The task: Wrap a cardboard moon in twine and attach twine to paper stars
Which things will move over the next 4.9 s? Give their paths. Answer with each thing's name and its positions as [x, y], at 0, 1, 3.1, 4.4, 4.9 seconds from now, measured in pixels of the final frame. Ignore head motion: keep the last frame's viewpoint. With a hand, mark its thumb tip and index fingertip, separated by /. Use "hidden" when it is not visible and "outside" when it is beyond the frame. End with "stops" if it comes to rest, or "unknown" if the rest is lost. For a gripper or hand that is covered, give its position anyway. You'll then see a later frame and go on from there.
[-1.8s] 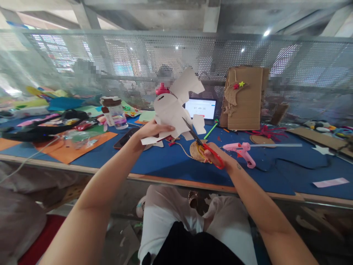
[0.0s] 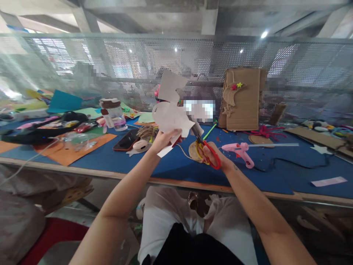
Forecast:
scissors with red and yellow handles: [204, 145] [205, 146] [198, 153] [191, 164] [191, 166]
white cut paper sheet: [172, 118] [171, 117] [158, 129] hidden hidden
left hand: [181, 130]/[180, 132] [176, 133]/[174, 128] [153, 141]/[158, 136] unknown
right hand: [202, 147]/[204, 156] [202, 148]/[205, 158] [196, 161]/[205, 162] [197, 176]/[203, 171] [200, 177]/[204, 173]

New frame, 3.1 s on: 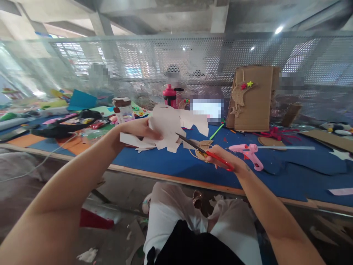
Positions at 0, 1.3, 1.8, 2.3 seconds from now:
scissors with red and yellow handles: [205, 152] [198, 162] stops
white cut paper sheet: [167, 127] hidden hidden [162, 142]
right hand: [202, 159]/[212, 162] [204, 174]/[209, 170] [207, 175]/[211, 172] [199, 172]/[208, 172]

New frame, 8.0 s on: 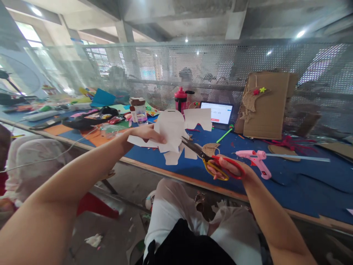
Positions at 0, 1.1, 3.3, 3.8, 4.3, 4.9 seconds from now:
white cut paper sheet: [171, 132] [172, 132] hidden [176, 138] [181, 133] [182, 132]
right hand: [217, 160]/[217, 174] [217, 163]/[211, 174] [212, 173]/[212, 175] [214, 173]/[213, 174] [214, 166]/[212, 173] unknown

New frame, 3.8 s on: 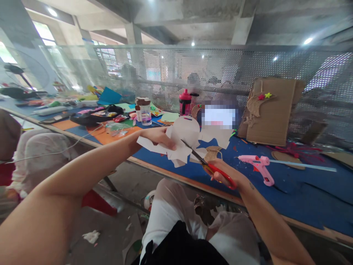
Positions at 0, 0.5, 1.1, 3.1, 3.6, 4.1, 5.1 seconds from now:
scissors with red and yellow handles: [207, 165] [209, 161] hidden [220, 148] [218, 151] [231, 143] [228, 145]
white cut paper sheet: [181, 139] [186, 134] [187, 134] hidden [200, 146] [210, 139] [210, 125]
left hand: [175, 150]/[177, 148] [183, 146]/[185, 143] [185, 145]/[186, 145] unknown

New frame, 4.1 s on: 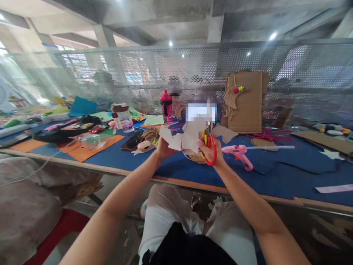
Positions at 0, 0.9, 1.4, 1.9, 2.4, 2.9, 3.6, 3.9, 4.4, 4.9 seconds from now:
scissors with red and yellow handles: [209, 138] [206, 141] [196, 145] stops
white cut paper sheet: [189, 138] [187, 124] [173, 118] [176, 119] [177, 119] [176, 120] [175, 124] [174, 123] [176, 123] [177, 124]
right hand: [196, 141]/[199, 143] [198, 141]/[197, 146] [192, 149]/[194, 159] [192, 147]/[193, 157] [198, 143]/[192, 154] [198, 140]/[193, 157] [200, 140]/[194, 158] [201, 139]/[191, 159] [200, 140]/[193, 158] [205, 141]/[194, 160]

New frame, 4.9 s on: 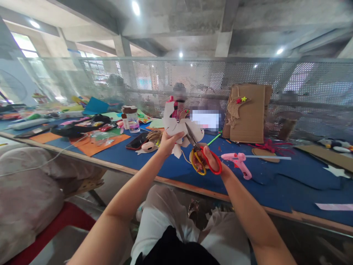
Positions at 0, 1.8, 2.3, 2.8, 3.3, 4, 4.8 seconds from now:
left hand: [184, 133]/[181, 131] [188, 135]/[184, 135] [187, 135]/[182, 137] stops
right hand: [204, 146]/[194, 163] [201, 152]/[199, 163] [206, 151]/[199, 165] [202, 153]/[201, 165] unknown

